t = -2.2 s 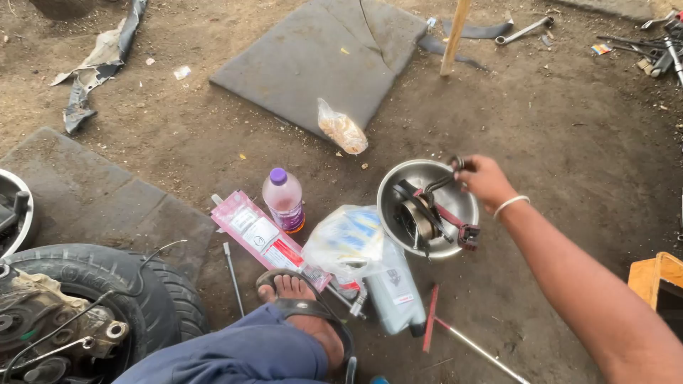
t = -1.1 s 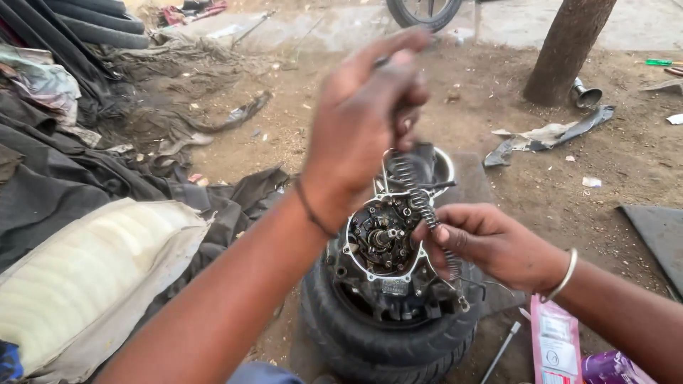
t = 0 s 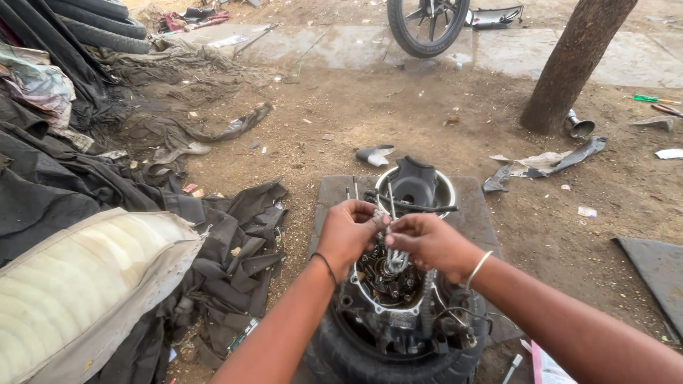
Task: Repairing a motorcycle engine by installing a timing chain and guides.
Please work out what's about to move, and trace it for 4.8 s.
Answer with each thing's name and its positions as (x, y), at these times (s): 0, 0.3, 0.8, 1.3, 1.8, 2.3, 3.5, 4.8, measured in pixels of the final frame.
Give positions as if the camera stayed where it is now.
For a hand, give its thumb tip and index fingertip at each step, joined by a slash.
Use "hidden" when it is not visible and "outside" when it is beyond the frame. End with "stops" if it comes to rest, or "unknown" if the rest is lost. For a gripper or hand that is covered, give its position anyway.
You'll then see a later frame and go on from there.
metal timing chain: (411, 261) (417, 269) (424, 283) (414, 278) (417, 285) (412, 286) (396, 278) (376, 248)
left hand: (388, 218)/(378, 214) (393, 236)/(381, 230) (383, 220)/(382, 211) (387, 246)/(383, 231) (376, 221)/(376, 215) (373, 227)/(373, 215) (379, 206)/(370, 186) (377, 212)/(377, 189)
right hand: (387, 244)/(386, 240) (401, 238)/(400, 242) (391, 233)/(395, 242) (395, 234)/(390, 239) (406, 259)/(403, 259) (407, 264)/(403, 260) (404, 283)/(402, 288) (391, 273)/(400, 267)

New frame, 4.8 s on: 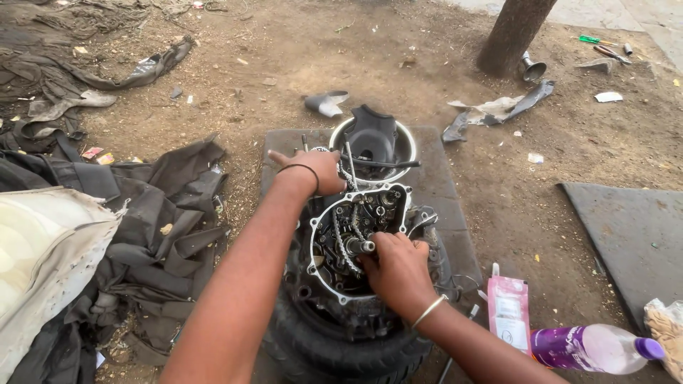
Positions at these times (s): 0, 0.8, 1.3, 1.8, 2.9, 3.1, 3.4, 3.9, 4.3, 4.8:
metal timing chain: (341, 229) (342, 231) (340, 231) (342, 211) (343, 207) (337, 194) (327, 186) (323, 190) (324, 188) (309, 182)
left hand: (340, 186)/(338, 156) (341, 193)/(332, 196) (338, 195)/(340, 195) (323, 145)/(321, 145) (364, 98)/(360, 95) (329, 104)/(324, 106) (301, 81)/(300, 96) (289, 87)/(288, 94) (291, 73)/(292, 86) (267, 96)/(261, 89)
right hand: (361, 259)/(371, 251) (363, 260)/(373, 256) (357, 272)/(367, 255) (352, 275)/(355, 266) (350, 274)/(356, 266) (351, 271)/(359, 265) (355, 268)/(363, 259) (356, 272)/(361, 267) (358, 264)/(366, 258) (367, 261)/(370, 251)

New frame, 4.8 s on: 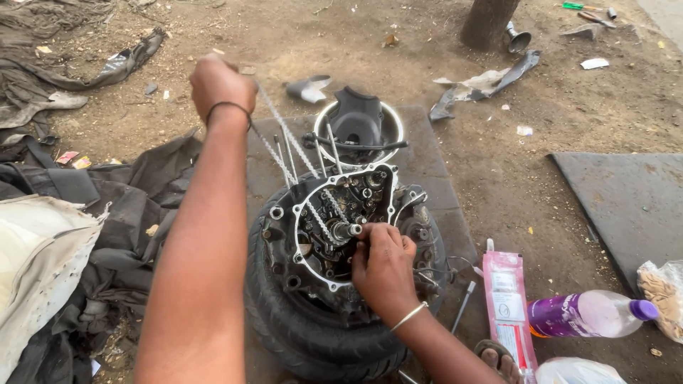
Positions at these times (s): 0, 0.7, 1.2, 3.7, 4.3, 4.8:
metal timing chain: (298, 171) (295, 185) (296, 182) (289, 212) stops
pink plastic parts packet: (508, 307) (508, 307) (508, 307) (535, 324) (576, 295) (473, 326)
left hand: (245, 82)/(238, 75) (268, 110)/(266, 102) (271, 147)/(257, 141) (428, 375)/(436, 361) outside/(484, 377) (502, 336)/(502, 316)
right hand: (360, 246)/(363, 236) (358, 246)/(363, 234) (345, 250)/(367, 219) (551, 367)/(553, 359) (557, 343)/(574, 343) (535, 364)/(524, 328)

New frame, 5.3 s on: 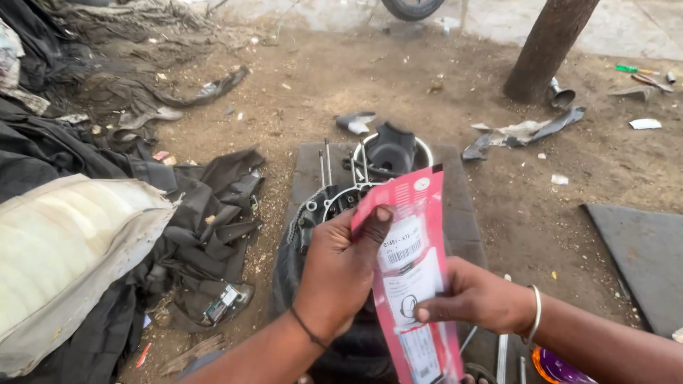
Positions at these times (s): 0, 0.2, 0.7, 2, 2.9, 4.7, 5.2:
pink plastic parts packet: (411, 277) (414, 270) (403, 238) (418, 266) (412, 244) hidden hidden
left hand: (384, 213)/(400, 222) (387, 225)/(402, 231) (370, 202)/(383, 204) (403, 254)/(399, 259) (349, 203)/(365, 205) unknown
right hand: (419, 315)/(398, 301) (424, 306)/(404, 290) (411, 257)/(401, 261) (413, 311)/(415, 282) (417, 261)/(405, 260) unknown

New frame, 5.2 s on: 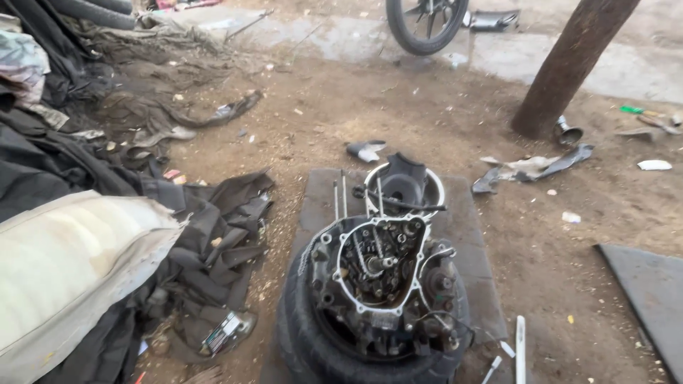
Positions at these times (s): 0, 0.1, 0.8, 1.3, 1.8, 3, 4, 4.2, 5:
pink plastic parts packet: hidden hidden (406, 249) (355, 238) (383, 217) (402, 223) (427, 184) (432, 200) (439, 237)
torn pink packet strip: hidden hidden (561, 182) (495, 346) stops
left hand: (560, 361)/(550, 369) (540, 349)/(533, 359) (406, 153)/(400, 174) (328, 146)/(326, 169) (341, 145)/(345, 156) (358, 154)/(374, 160) (413, 185)/(431, 187) (422, 194)/(429, 198) (423, 245)/(403, 239)

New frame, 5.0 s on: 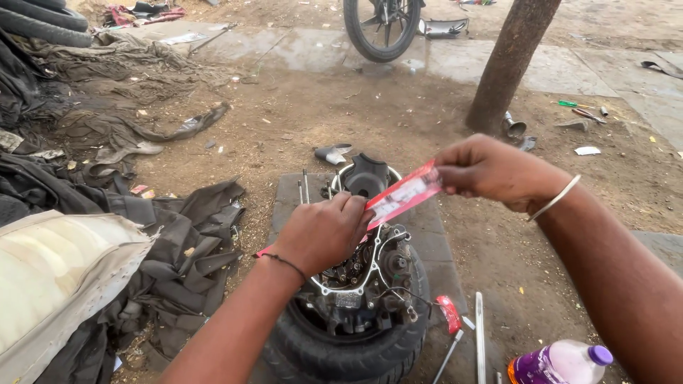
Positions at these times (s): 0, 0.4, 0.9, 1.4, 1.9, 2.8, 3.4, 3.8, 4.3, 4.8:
pink plastic parts packet: (384, 208) (365, 225) (355, 239) (347, 243) (348, 245) (347, 198) (326, 248) (462, 349) (544, 346) (483, 325)
curved black chain guide: hidden hidden hidden hidden hidden (456, 107) (537, 72) (524, 72) (482, 133) (415, 143)
left hand: (370, 216)/(354, 212) (370, 241)/(348, 220) (354, 257)/(334, 233) (347, 262)/(332, 239) (345, 264)/(333, 235) (344, 222)/(341, 199) (322, 264)/(322, 260) (439, 365)/(433, 352) (541, 369)/(529, 365) (468, 343)/(458, 345)
right hand: (437, 177)/(439, 192) (419, 211)/(422, 221) (391, 236)/(381, 232) (388, 246)/(379, 248) (386, 251)/(372, 244) (543, 65)/(508, 90) outside/(623, 63) (667, 42)/(608, 57) (567, 113)/(535, 111) (462, 93)/(443, 112)

